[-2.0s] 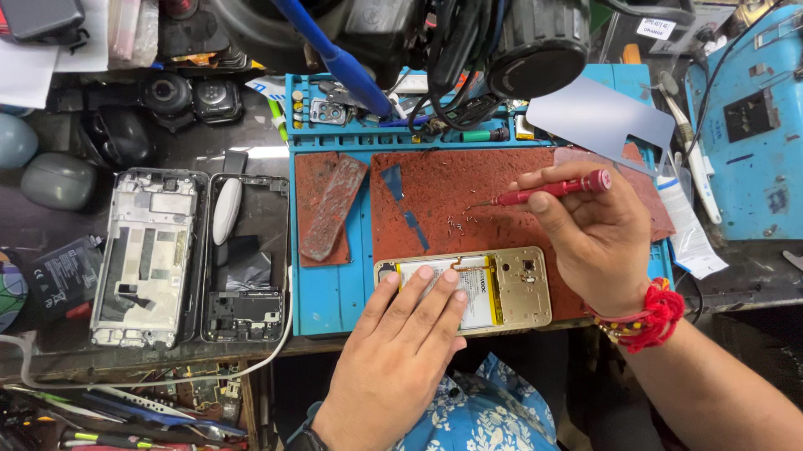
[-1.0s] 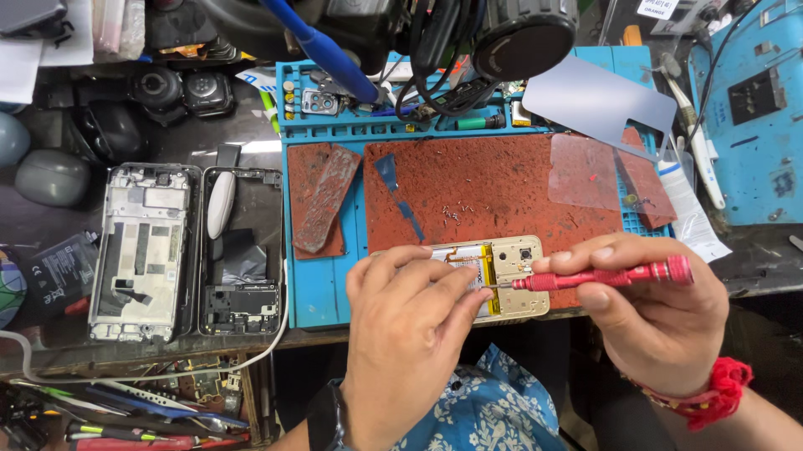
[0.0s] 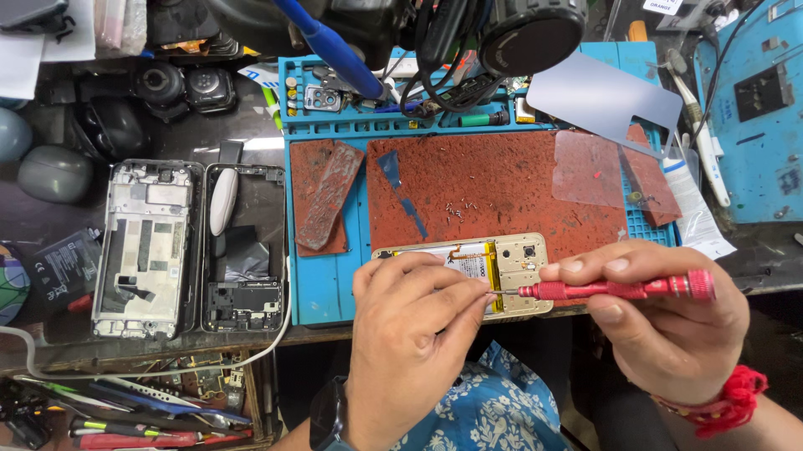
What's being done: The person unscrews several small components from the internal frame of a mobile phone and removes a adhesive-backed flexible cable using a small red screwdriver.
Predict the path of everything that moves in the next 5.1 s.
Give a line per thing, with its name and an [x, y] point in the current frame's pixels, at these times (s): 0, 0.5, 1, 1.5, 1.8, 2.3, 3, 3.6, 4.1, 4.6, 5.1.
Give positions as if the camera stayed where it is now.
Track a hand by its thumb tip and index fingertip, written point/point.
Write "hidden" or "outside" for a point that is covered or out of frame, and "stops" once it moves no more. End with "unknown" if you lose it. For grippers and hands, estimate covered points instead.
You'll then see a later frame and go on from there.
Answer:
small red screwdriver: [609, 289] [613, 293] [623, 267] [579, 235] [571, 233] [529, 241] [523, 233] [518, 230] [532, 235] [548, 184] [587, 223]
left hand: [485, 303]/[483, 288] [486, 305]/[485, 292] [495, 314]/[464, 245] [498, 334]/[471, 257] [498, 333]/[471, 256] [499, 327]/[488, 266] [499, 326]/[488, 265] [497, 325]/[485, 265] [499, 328]/[487, 265] [498, 334]/[489, 262] [476, 288]/[463, 246]
right hand: [601, 298]/[613, 273] [605, 301]/[617, 276] [609, 272]/[621, 242] [569, 248]/[569, 217] [557, 247]/[557, 216] [530, 264]/[551, 244] [515, 259]/[518, 233] [517, 274]/[507, 227] [519, 261]/[518, 227] [520, 193]/[546, 160] [559, 235]/[599, 205]

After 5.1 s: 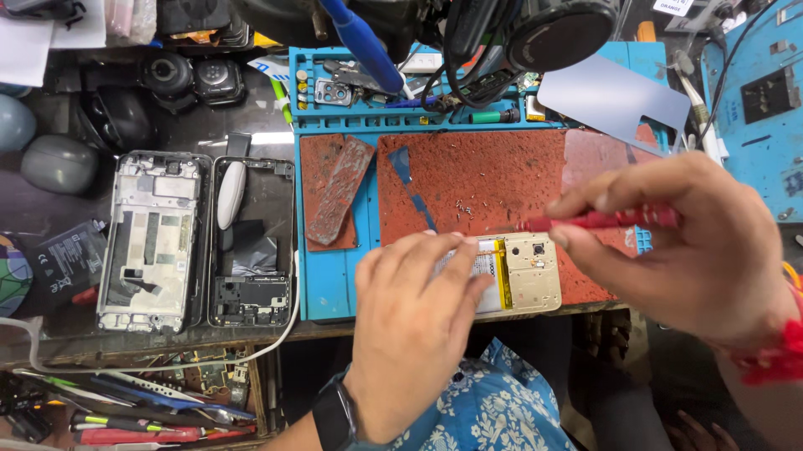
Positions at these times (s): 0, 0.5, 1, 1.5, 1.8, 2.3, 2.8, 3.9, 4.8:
small red screwdriver: [597, 220] [591, 270] [588, 272] [582, 275] [578, 273] [615, 245] [609, 230] [592, 223] [641, 318]
left hand: [485, 286]/[472, 243] [486, 275]/[484, 261] [485, 279]/[481, 263] [484, 280]/[477, 268] [484, 280]/[475, 269] [493, 311]/[496, 292] [505, 333]/[507, 315] [493, 333]/[507, 317] [514, 319]/[511, 304]
right hand: [568, 233]/[610, 202] [573, 286]/[614, 256] [568, 288]/[614, 258] [561, 290]/[605, 264] [563, 286]/[603, 260] [592, 253]/[626, 222] [583, 244]/[602, 214] [576, 244]/[583, 222] [616, 331]/[683, 342]

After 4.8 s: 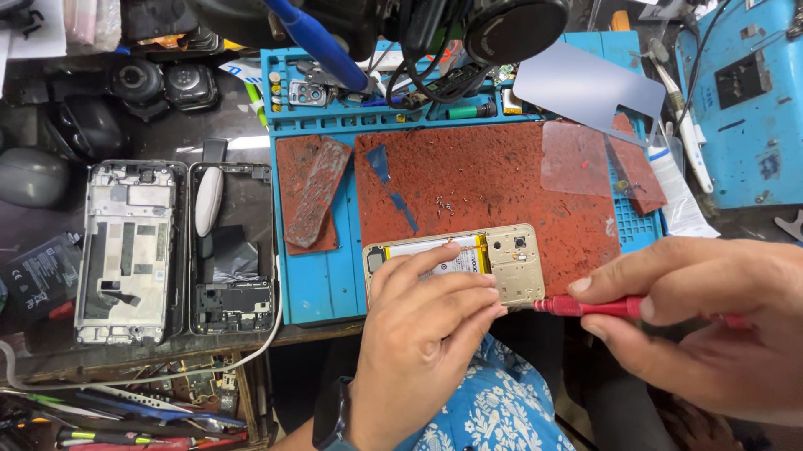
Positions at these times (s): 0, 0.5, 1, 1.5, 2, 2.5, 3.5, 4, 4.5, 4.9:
small red screwdriver: [621, 307] [605, 317] [570, 270] [560, 270] [518, 266] [525, 262] [538, 176] [557, 188] [580, 260] [557, 195]
left hand: [496, 314]/[493, 298] [496, 318]/[492, 306] [496, 325]/[498, 288] [476, 322]/[496, 288] [478, 318]/[497, 283] [486, 319]/[495, 284] [478, 333]/[478, 292] [466, 312]/[460, 283] [468, 300]/[459, 274] [457, 296]/[449, 269]
right hand: [597, 321]/[663, 328] [583, 336]/[639, 347] [558, 292]/[588, 272] [544, 296]/[559, 275] [534, 301]/[526, 273] [515, 290]/[522, 251] [519, 192]/[544, 153] [535, 203]/[567, 169] [567, 280]/[605, 240] [533, 203]/[564, 175]

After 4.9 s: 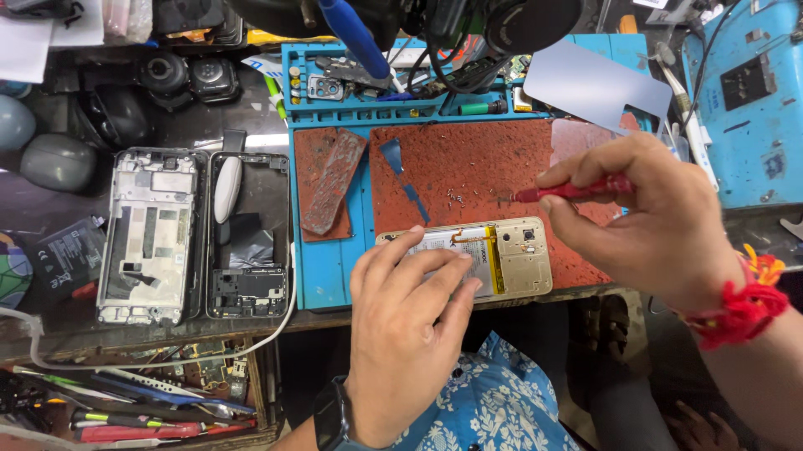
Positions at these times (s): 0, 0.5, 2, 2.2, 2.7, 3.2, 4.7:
small red screwdriver: [572, 192] [559, 182] [566, 291] [565, 293] [537, 296] [527, 295] [543, 175]
left hand: [473, 288]/[466, 261] [469, 290]/[467, 265] [502, 314]/[492, 270] stops
right hand: [548, 199]/[580, 172] [542, 193]/[575, 168] [567, 316]/[591, 291] [566, 316]/[590, 297] [549, 333]/[564, 302] [553, 330]/[539, 297] [525, 185]/[555, 148]

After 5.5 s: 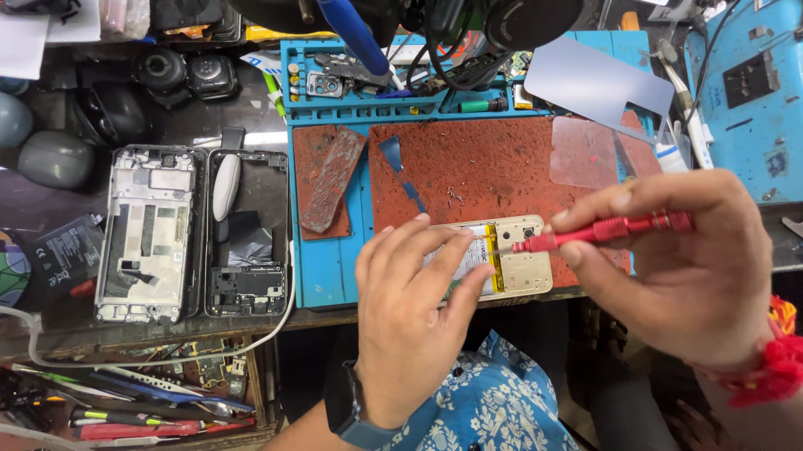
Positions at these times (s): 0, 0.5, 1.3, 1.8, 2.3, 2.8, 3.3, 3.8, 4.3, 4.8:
small red screwdriver: [597, 232] [598, 276] [627, 249] [620, 243] [596, 240] [597, 242] [598, 241] [549, 190] [533, 183] [583, 235]
left hand: [483, 273]/[466, 237] [487, 287]/[488, 268] [519, 316]/[518, 269] [500, 308]/[516, 276] [495, 309]/[516, 276] [489, 310]/[512, 277] [488, 311]/[513, 275] [500, 313]/[502, 276] [494, 308]/[490, 276] [473, 269]/[459, 237]
right hand: [575, 249]/[629, 197] [579, 293]/[631, 248] [613, 260]/[655, 222] [600, 258]/[626, 219] [590, 269]/[598, 209] [588, 263]/[581, 232] [587, 264]/[585, 228] [527, 198]/[545, 178] [517, 194]/[536, 176] [570, 248]/[610, 215]

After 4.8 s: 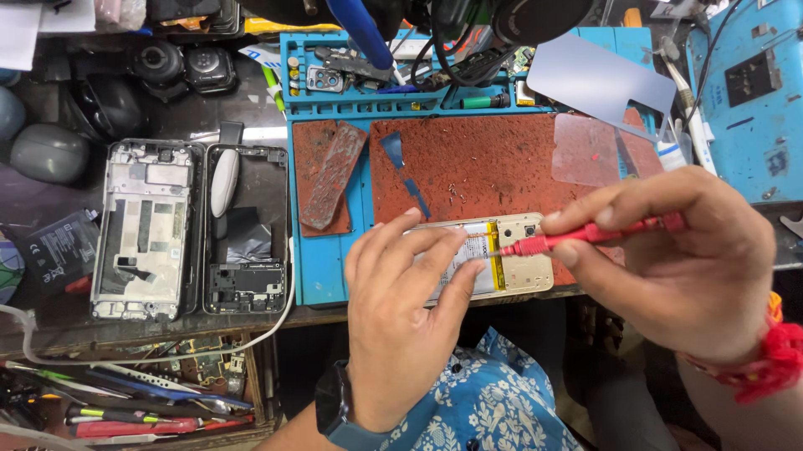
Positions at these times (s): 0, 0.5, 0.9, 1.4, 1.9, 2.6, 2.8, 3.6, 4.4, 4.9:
small red screwdriver: [585, 236] [605, 268] [601, 274] [606, 299] [611, 283] [616, 238] [618, 222] [593, 214] [587, 210] [572, 189]
left hand: [474, 269]/[460, 236] [482, 285]/[481, 264] [490, 285]/[486, 264] [487, 295]/[482, 275] [503, 293]/[477, 231] [510, 306]/[508, 275] [509, 307]/[508, 274] [503, 306]/[507, 273] stops
right hand: [571, 249]/[613, 215] [588, 279]/[638, 248] [588, 288]/[632, 260] [586, 310]/[648, 283] [591, 294]/[644, 265] [606, 250]/[631, 230] [603, 228]/[625, 212] [587, 237]/[580, 204] [585, 235]/[574, 191] [547, 205]/[565, 170]

